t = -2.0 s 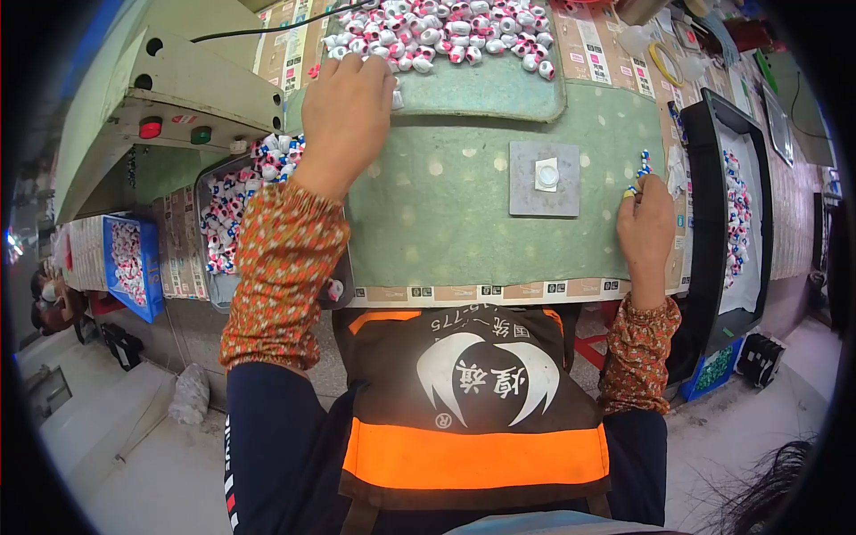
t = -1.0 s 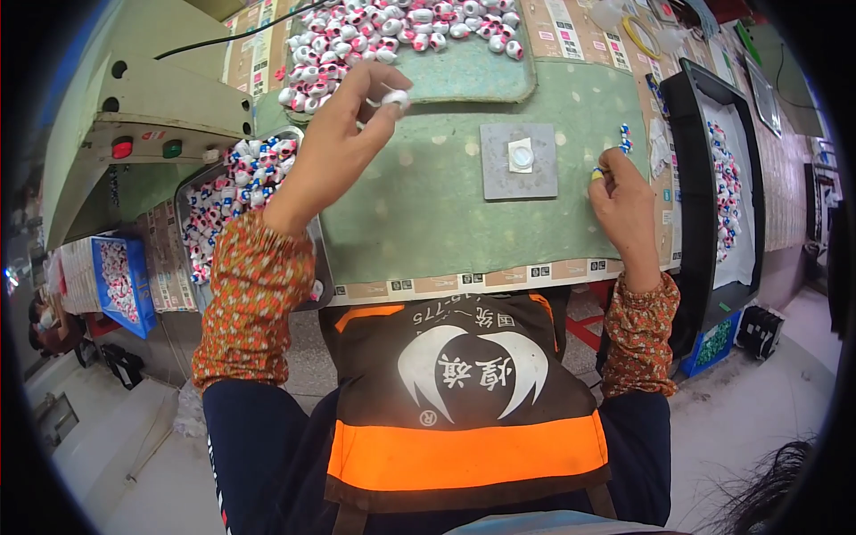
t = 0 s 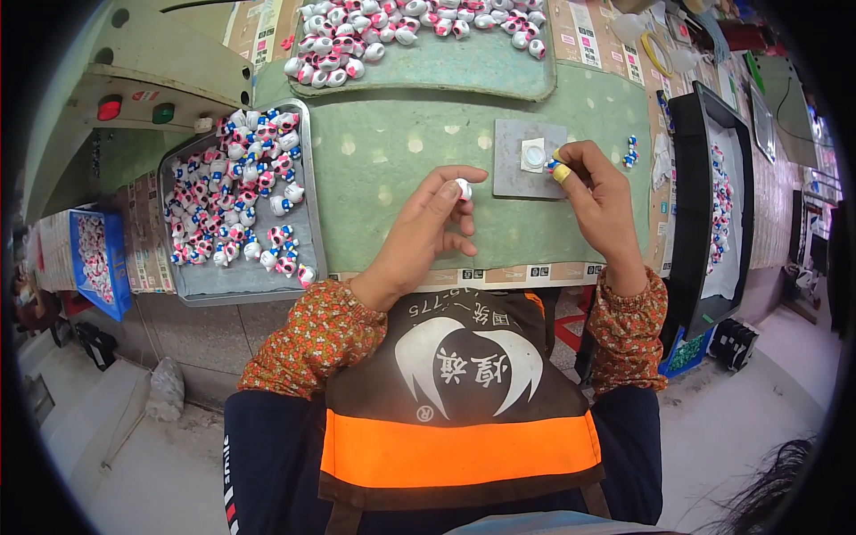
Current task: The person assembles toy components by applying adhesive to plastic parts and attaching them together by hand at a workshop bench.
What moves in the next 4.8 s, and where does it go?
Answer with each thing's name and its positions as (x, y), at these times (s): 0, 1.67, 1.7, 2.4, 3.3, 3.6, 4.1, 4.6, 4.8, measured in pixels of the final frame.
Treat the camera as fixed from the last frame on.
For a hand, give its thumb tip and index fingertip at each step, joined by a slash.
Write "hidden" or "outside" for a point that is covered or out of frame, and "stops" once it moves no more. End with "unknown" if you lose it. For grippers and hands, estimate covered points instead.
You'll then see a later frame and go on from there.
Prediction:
white and pink toy head: (461, 190) (465, 210) (464, 209) (240, 154) hidden hidden hidden hidden hidden
small blue toy body: (551, 165) (471, 216) (471, 216) (253, 156) hidden hidden hidden hidden hidden
white and pink toy head: hidden hidden hidden hidden hidden (385, 53) (444, 171) (463, 194) (465, 191)
small blue toy body: hidden hidden hidden hidden (622, 188) (594, 181) (565, 168) (536, 158) (537, 157)
left hand: (455, 183)/(479, 176) (447, 199)/(465, 201) (449, 201)/(465, 200) (218, 143)/(247, 139) (377, 54)/(374, 39) (389, 61)/(384, 45) (440, 163)/(462, 165) (449, 188)/(477, 179) (453, 186)/(476, 180)
right hand: (558, 177)/(560, 161) (478, 221)/(482, 216) (477, 223)/(480, 218) (636, 179)/(637, 168) (632, 189)/(635, 183) (606, 184)/(602, 179) (575, 169)/(572, 163) (554, 161)/(549, 145) (557, 158)/(553, 144)

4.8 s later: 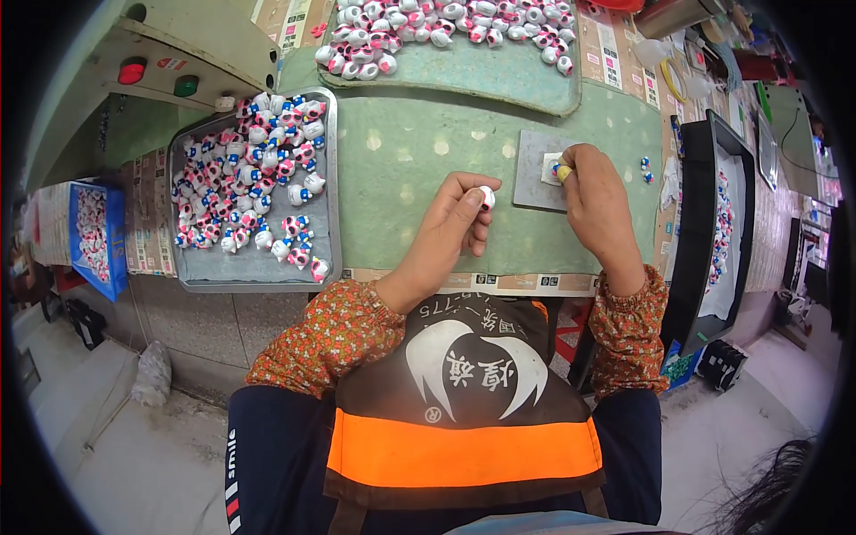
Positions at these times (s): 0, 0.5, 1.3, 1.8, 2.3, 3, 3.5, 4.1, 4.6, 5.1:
white and pink toy head: (486, 197) (488, 205) (487, 216) (285, 128) hidden hidden hidden hidden hidden hidden
small blue toy body: (555, 170) (507, 211) (491, 223) (295, 134) hidden hidden hidden hidden hidden hidden
white and pink toy head: hidden hidden hidden hidden hidden (417, 86) (485, 188) (485, 194) (490, 208) (489, 213)
small blue toy body: hidden hidden hidden hidden (646, 180) (596, 195) (556, 169) (549, 180) (498, 214) (494, 221)
left hand: (475, 191)/(496, 187) (470, 188)/(501, 194) (474, 207)/(496, 212) (272, 122)/(284, 110) (331, 68)/(327, 58) (421, 84)/(416, 84) (481, 180)/(503, 185) (471, 179)/(501, 184) (479, 200)/(501, 201) (481, 208)/(496, 208)
right hand: (573, 173)/(572, 159) (525, 218)/(522, 205) (497, 231)/(502, 221) (656, 191)/(657, 182) (646, 187)/(651, 178) (604, 201)/(606, 192) (569, 172)/(568, 163) (560, 188)/(560, 178) (509, 221)/(511, 213) (495, 229)/(501, 222)

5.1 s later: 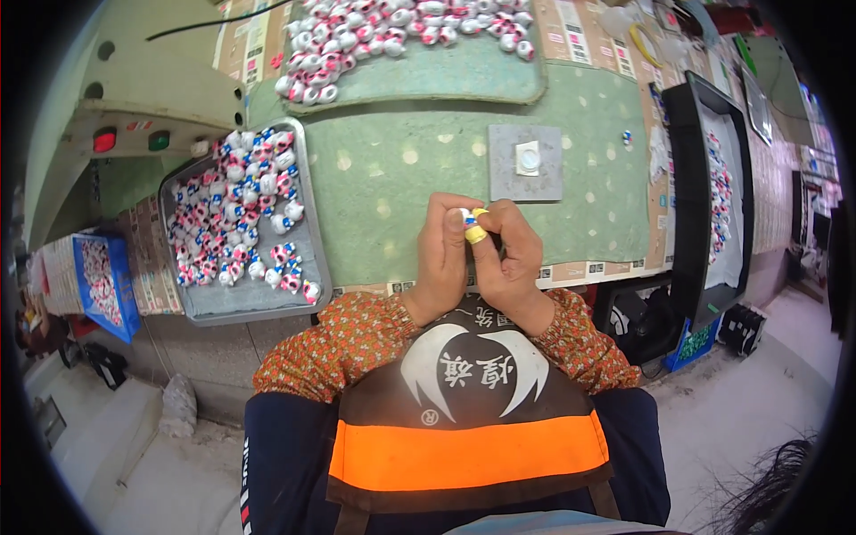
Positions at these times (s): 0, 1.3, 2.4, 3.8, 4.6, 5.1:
white and pink toy head: hidden hidden (420, 163) (458, 209) (462, 223) (417, 199)
small blue toy body: (626, 136) (618, 151) hidden (522, 170) (466, 229) (425, 200)
left hand: (454, 212)/(472, 208) (339, 63)/(326, 50) (413, 159)/(436, 146) (439, 194)/(465, 202) (443, 212)/(464, 216) (407, 194)/(417, 182)
right hand: (474, 230)/(478, 222) (622, 153)/(625, 145) (602, 168)/(603, 154) (532, 176)/(534, 165) (475, 235)/(477, 225) (502, 213)/(501, 200)

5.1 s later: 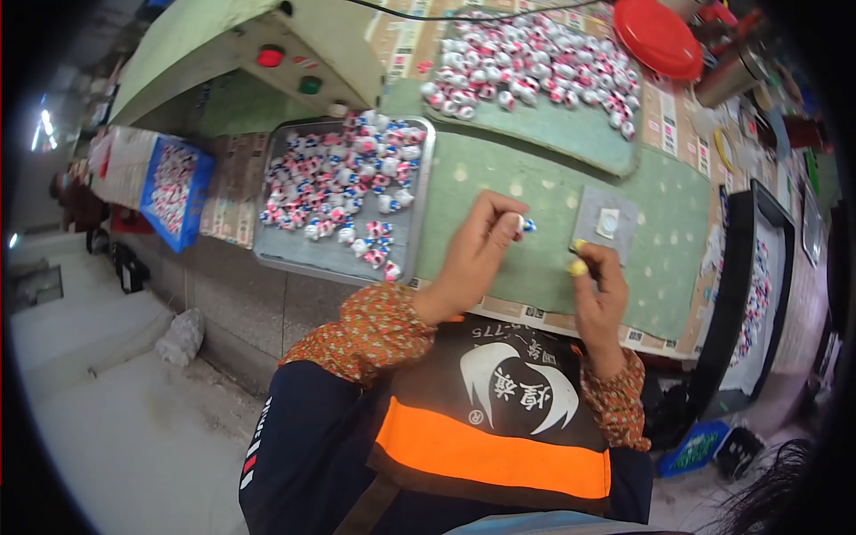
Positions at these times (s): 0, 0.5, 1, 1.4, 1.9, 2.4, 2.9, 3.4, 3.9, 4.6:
left hand: (513, 217)/(521, 212) (385, 154)/(385, 126) (359, 186)/(368, 166) (340, 204)/(336, 164) (312, 174)/(303, 132) (270, 74)/(249, 70) (300, 67)/(287, 59) (293, 69)/(281, 59) (291, 61)/(281, 48) (215, 114)/(225, 108)
right hand: (577, 262)/(580, 251) (609, 271)/(609, 264) (629, 283)/(630, 277) (709, 303)/(714, 296) (760, 292)/(772, 277) (677, 244)/(682, 218) (644, 227)/(637, 196) (625, 242)/(612, 210) (636, 261)/(626, 229) (657, 296)/(657, 269)

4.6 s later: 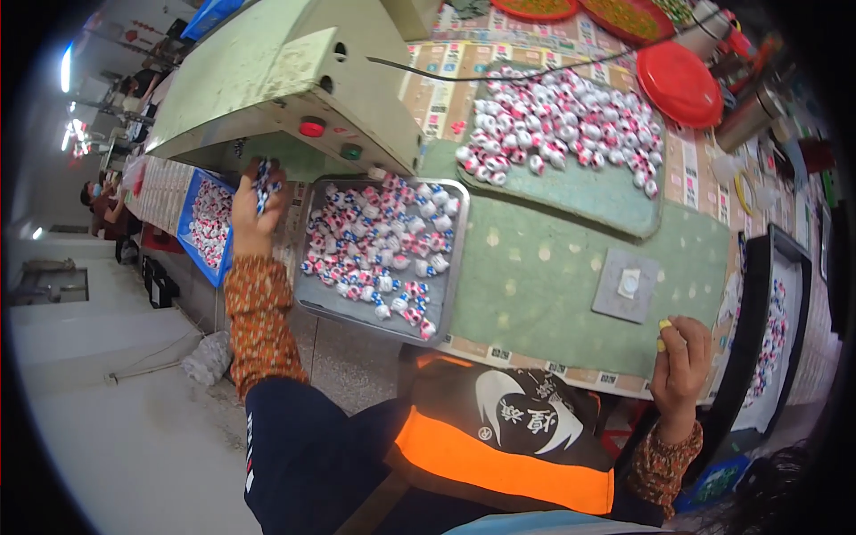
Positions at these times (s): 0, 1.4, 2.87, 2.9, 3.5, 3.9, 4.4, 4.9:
handful of blue toy bodies: (263, 185) (693, 300) stops
left hand: (252, 163)/(262, 158) (680, 264)/(689, 262) (631, 187)/(639, 177) (625, 190)/(634, 181) (624, 149)/(630, 127) (599, 168)/(616, 159) (619, 193)/(613, 176) (608, 239)/(613, 224)
right hand: (670, 348)/(669, 326) (689, 340)/(695, 330) (671, 349)/(678, 338) (671, 351)/(678, 340) (672, 357)/(678, 345) (673, 357)/(679, 342) (668, 359)/(674, 343) (670, 343)/(674, 333)

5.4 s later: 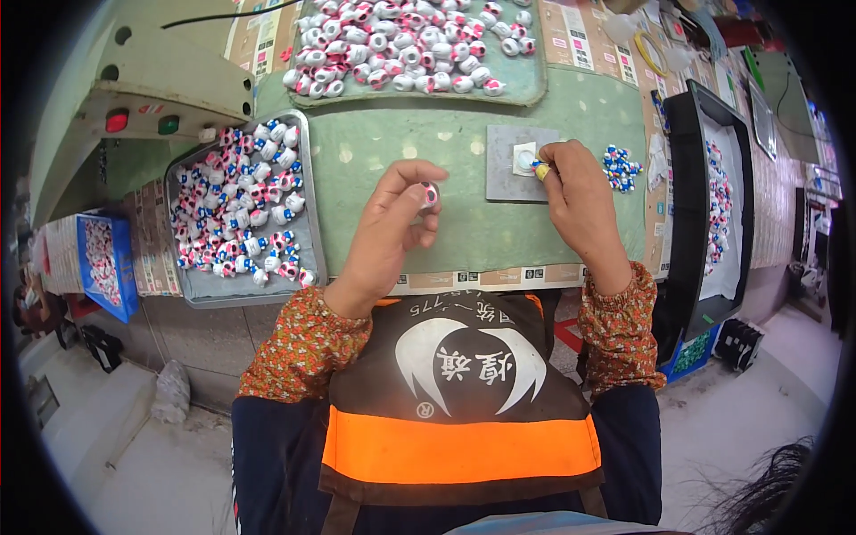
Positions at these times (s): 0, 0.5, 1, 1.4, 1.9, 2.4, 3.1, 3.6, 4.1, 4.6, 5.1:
white and pink toy head: (428, 195) (438, 197) (450, 200) (453, 203) (454, 218) (455, 213) hidden hidden hidden hidden hidden
small blue toy body: (536, 165) (527, 159) (502, 187) (468, 208) (462, 223) (461, 217) hidden hidden hidden hidden hidden
white and pink toy head: hidden hidden hidden hidden hidden hidden hidden hidden (433, 89) (422, 169) (454, 200)
small blue toy body: (584, 171) (584, 171) (584, 171) (584, 171) (584, 171) (584, 171) (582, 173) (585, 180) (557, 176) (534, 163) (538, 162)
left hand: (424, 184)/(440, 177) (437, 200)/(461, 184) (437, 189)/(465, 186) (438, 194)/(463, 188) (442, 216)/(458, 201) (447, 211)/(460, 198) (233, 176)/(228, 161) (438, 86)/(427, 67) (437, 95)/(435, 78) (412, 161)/(440, 162) (442, 187)/(466, 186)
right hand: (550, 169)/(547, 157) (547, 168)/(539, 153) (515, 191)/(512, 180) (479, 215)/(480, 205) (468, 230)/(474, 223) (468, 225)/(474, 216) (586, 178)/(590, 164) (590, 187)/(593, 173) (564, 182)/(565, 171) (548, 171)/(546, 156) (550, 167)/(550, 156)

